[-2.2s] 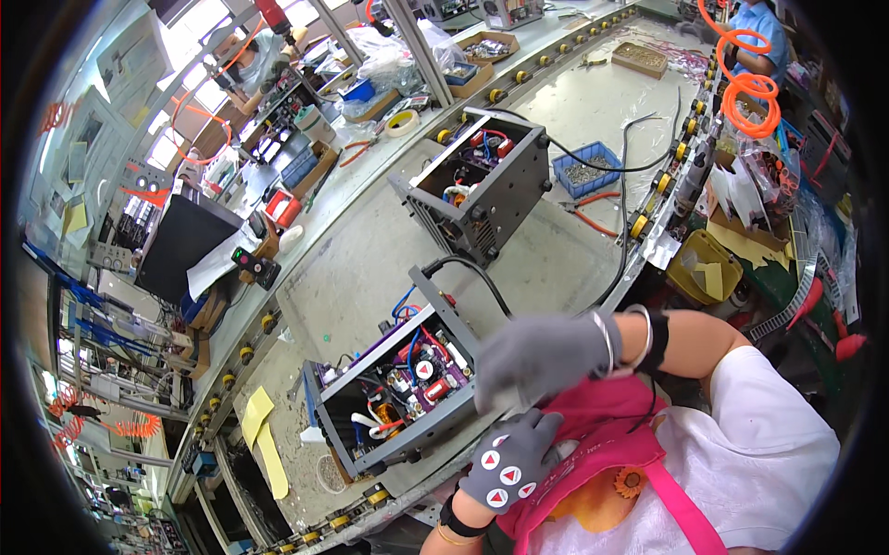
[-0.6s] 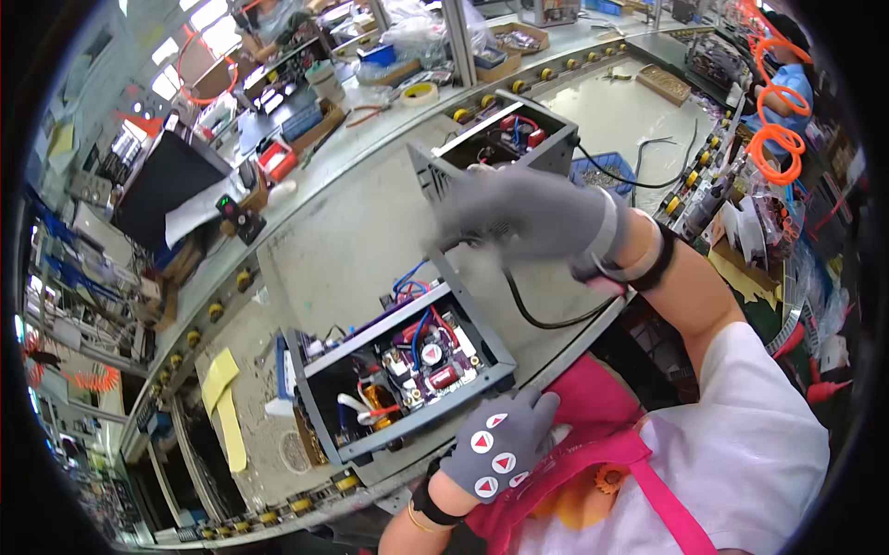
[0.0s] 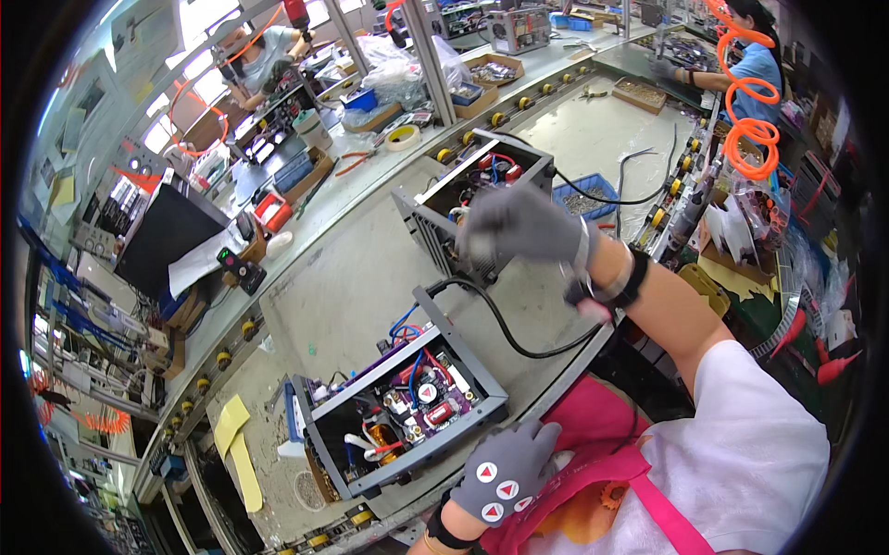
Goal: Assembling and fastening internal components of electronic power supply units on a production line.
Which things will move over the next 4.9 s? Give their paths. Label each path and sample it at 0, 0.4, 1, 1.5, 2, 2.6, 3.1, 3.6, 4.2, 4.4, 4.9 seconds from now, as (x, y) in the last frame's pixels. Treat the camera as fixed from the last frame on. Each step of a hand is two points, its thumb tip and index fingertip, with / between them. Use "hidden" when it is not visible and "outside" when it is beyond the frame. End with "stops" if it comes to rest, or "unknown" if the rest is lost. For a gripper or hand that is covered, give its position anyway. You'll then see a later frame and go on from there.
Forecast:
open power supply unit with black cord: (396, 402) (396, 402) (396, 402) (402, 401) (389, 401) (364, 436) (364, 404) (365, 407) (347, 393) (352, 387) (367, 415)
open power supply unit with black cord: (472, 191) (472, 191) (472, 191) (472, 191) (472, 191) (476, 207) (470, 245) (451, 252) (387, 305) (410, 297) (406, 311)
left hand: (570, 458)/(555, 432) (527, 478)/(515, 455) (479, 496)/(471, 478) (334, 436)/(303, 406) (309, 432)/(278, 403) (325, 486)/(319, 456) (441, 479)/(343, 452) (442, 464)/(410, 467) (414, 454)/(341, 447) (411, 449)/(333, 439) (432, 498)/(382, 492)
right hand: (489, 252)/(480, 246) (511, 163)/(510, 159) (504, 174)/(516, 173) (432, 323)/(440, 278) (472, 332)/(471, 329) (513, 210)/(515, 188) (442, 340)/(422, 310) (524, 269)/(517, 239) (425, 357)/(413, 352) (440, 373)/(413, 356) (675, 289)/(667, 300)

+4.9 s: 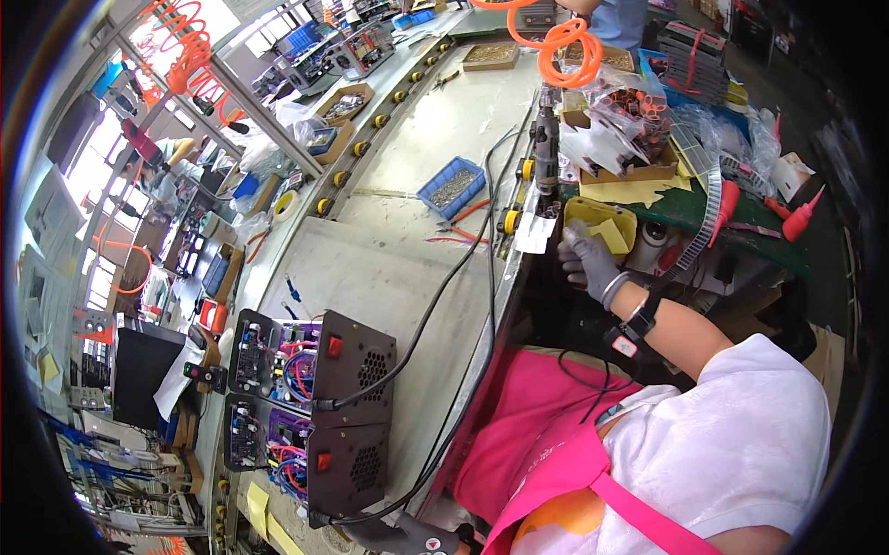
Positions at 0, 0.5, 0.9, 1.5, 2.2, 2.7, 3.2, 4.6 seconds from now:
pink rectangular sticker: hidden (478, 336) (365, 480) (345, 482) (343, 480) (338, 483) (336, 482) hidden
left hand: (384, 510)/(351, 517) (438, 515)/(395, 532) (381, 516)/(343, 528) (351, 493)/(330, 500) (343, 492)/(333, 500) (342, 503)/(330, 500) (332, 502)/(334, 506) (347, 450)/(300, 414)
right hand: (563, 231)/(563, 244) (491, 330)/(482, 321) (373, 468)/(371, 462) (351, 476)/(345, 466) (349, 476)/(346, 465) (347, 475)/(345, 465) (349, 460)/(352, 448) (405, 297)/(396, 292)

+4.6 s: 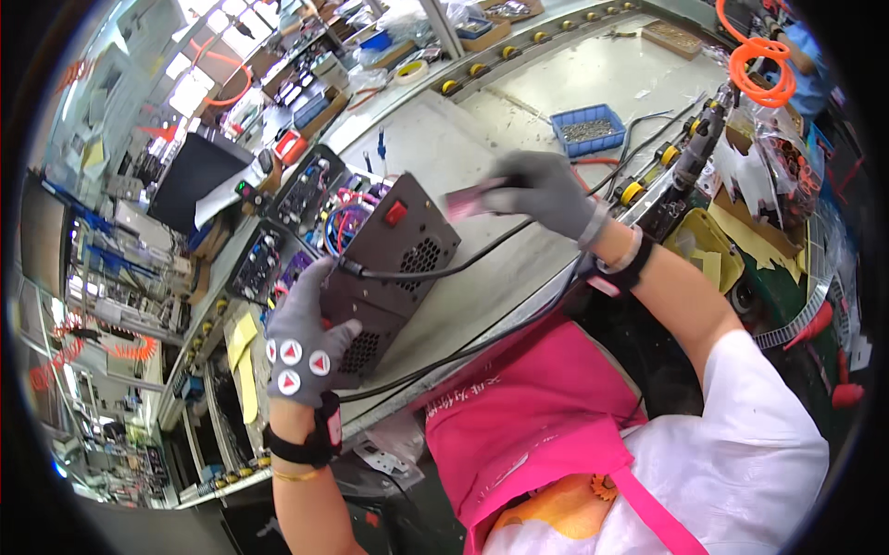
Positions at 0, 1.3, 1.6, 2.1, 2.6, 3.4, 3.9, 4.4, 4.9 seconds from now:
pink rectangular sticker: (468, 201) (375, 277) (375, 277) (384, 276) (375, 276) (380, 264) (368, 283) (377, 259) (377, 259)
left hand: (352, 328)/(324, 269) (365, 308)/(340, 280) (368, 297)/(343, 277) (376, 305)/(345, 282) (370, 310)/(343, 274) (363, 276)/(345, 273) (354, 294)/(340, 281) (359, 335)/(334, 276) (547, 426)/(553, 406)
right hand: (499, 203)/(492, 193) (395, 267)/(387, 255) (394, 268)/(387, 256) (405, 263)/(395, 253) (396, 266)/(388, 254) (390, 268)/(386, 253) (393, 269)/(385, 262) (566, 272)/(555, 250) (829, 303)/(840, 285)

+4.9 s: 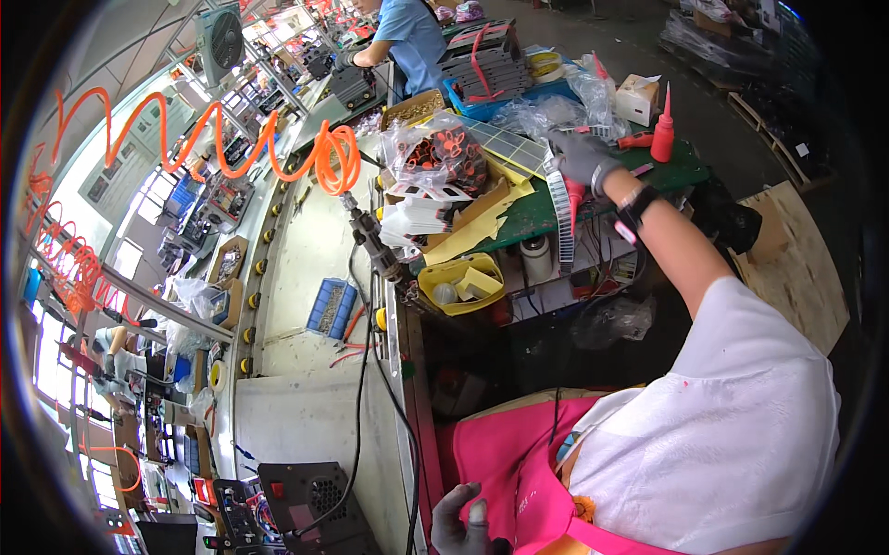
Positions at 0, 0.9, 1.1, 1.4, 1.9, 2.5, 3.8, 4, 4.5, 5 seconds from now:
barcode label strip with pink clip: (561, 208) (504, 402) (475, 468) outside outside outside (449, 530) (438, 541) outside outside
left hand: (475, 505)/(465, 492) (495, 492)/(480, 484) (482, 498)/(461, 480) outside/(445, 500) outside outside (486, 516)/(425, 500) (462, 525)/(408, 518) outside outside

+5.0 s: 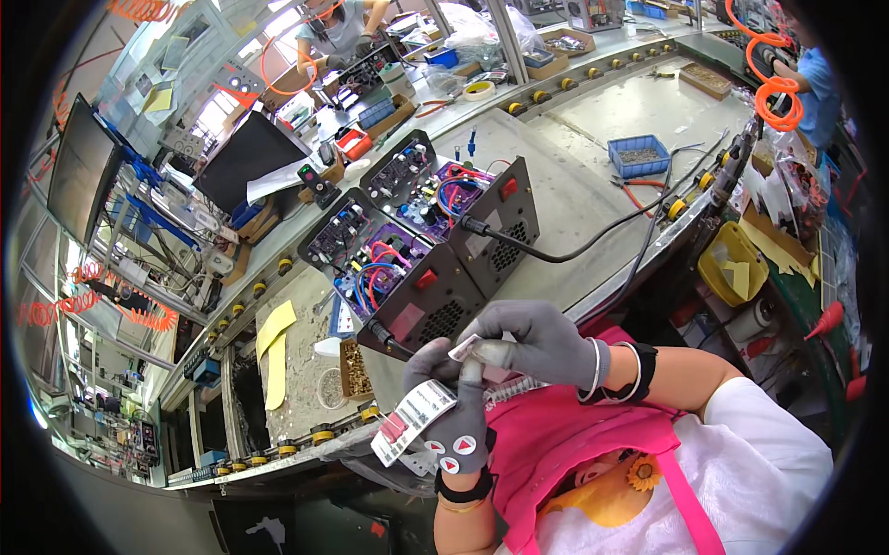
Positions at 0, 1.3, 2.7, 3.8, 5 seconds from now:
barcode label strip with pink clip: (431, 405) (463, 453) (456, 436) (530, 321) (538, 379)
left hand: (475, 363)/(440, 347) (494, 420)/(456, 405) (467, 414)/(421, 392) (581, 293)/(546, 267) (597, 343)/(573, 307)
right hand: (476, 345)/(465, 345) (414, 302)/(413, 299) (480, 326)/(470, 311) (580, 284)/(567, 262) (487, 213)/(489, 216)

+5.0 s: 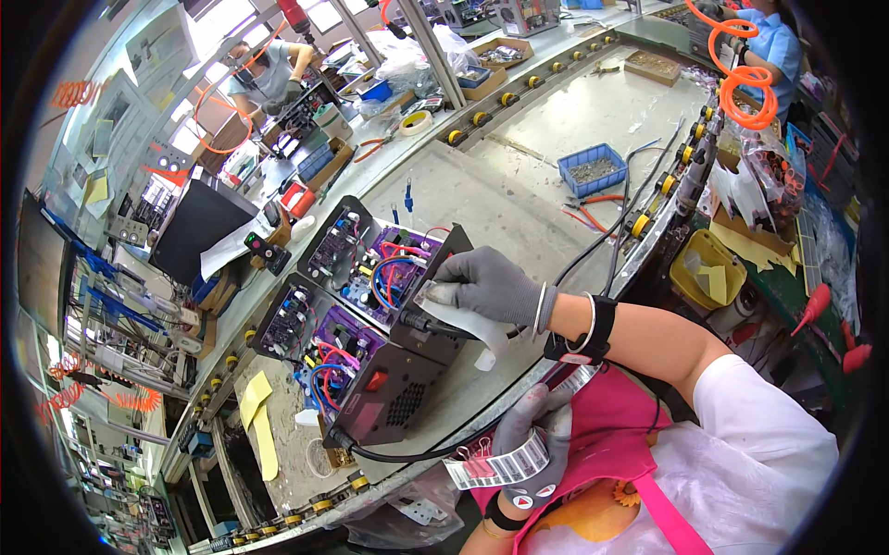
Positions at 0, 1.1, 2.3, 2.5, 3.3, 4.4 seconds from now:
barcode label strip with pink clip: (510, 462) (506, 457) (508, 429) (524, 412) (567, 401) (734, 276)
left hand: (568, 413)/(537, 388) (560, 414)/(531, 391) (550, 396)/(479, 353) (576, 390)/(505, 335) (614, 384)/(583, 330) (568, 462)/(561, 422)
right hand: (433, 291)/(437, 288) (435, 296)/(437, 291) (598, 328)/(558, 271) (619, 342)/(583, 278) (616, 361)/(610, 340) (763, 223)/(755, 202)

